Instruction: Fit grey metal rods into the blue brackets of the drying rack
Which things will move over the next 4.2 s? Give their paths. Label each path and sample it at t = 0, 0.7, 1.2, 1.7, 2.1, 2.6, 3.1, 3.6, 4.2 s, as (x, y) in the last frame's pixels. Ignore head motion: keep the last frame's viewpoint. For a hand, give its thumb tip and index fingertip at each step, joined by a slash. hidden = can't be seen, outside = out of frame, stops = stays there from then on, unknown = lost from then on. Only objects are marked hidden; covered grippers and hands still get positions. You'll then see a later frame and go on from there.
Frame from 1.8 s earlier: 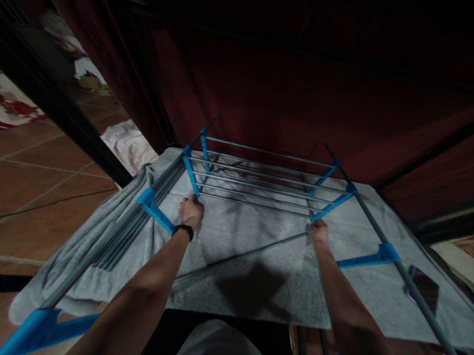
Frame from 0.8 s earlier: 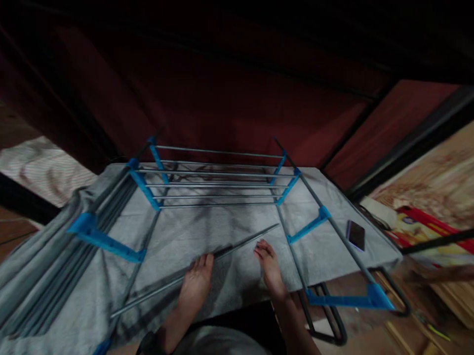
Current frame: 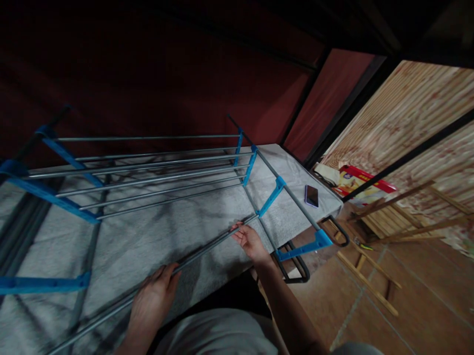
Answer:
grey metal rod: (189, 260) (187, 254) (210, 218) (191, 241) (189, 272) (192, 262) (183, 253) (190, 250) (176, 253)
left hand: (177, 273)/(178, 268) (181, 263)/(183, 257) (178, 268)/(184, 266) (143, 327)/(151, 316) outside/(135, 341) unknown
right hand: (239, 226)/(240, 225) (220, 220)/(217, 216) (204, 212)/(205, 207) (197, 215)/(198, 212) (217, 229)/(217, 227) (225, 235)/(224, 232) (220, 233)/(218, 230) (232, 231)/(230, 228) (227, 227)/(228, 226)

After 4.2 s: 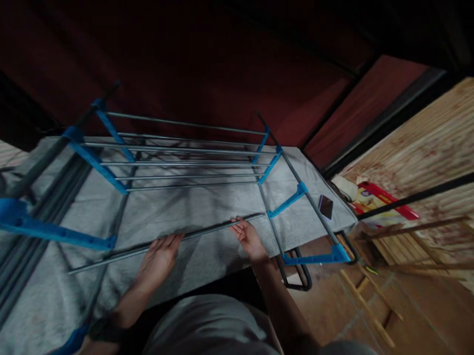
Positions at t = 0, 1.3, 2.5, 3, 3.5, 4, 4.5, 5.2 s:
grey metal rod: (189, 236) (199, 234) (196, 229) (196, 229) (198, 227) (195, 232) (193, 235) (202, 230)
left hand: (170, 249)/(184, 238) (193, 240)/(195, 236) (192, 235)/(195, 229) (192, 234)/(196, 230) (192, 233)/(197, 228) (186, 240)/(196, 235) (155, 252)/(159, 243) (102, 259)/(102, 254)
right hand: (239, 221)/(240, 220) (253, 218)/(253, 218) (272, 221)/(270, 212) (272, 223)/(272, 213) (273, 224)/(271, 214) (265, 230)/(271, 219) (216, 234)/(206, 227) (220, 234)/(205, 230)

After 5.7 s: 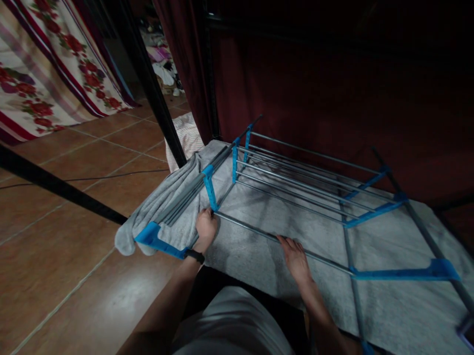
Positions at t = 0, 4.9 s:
grey metal rod: (273, 238) (288, 229)

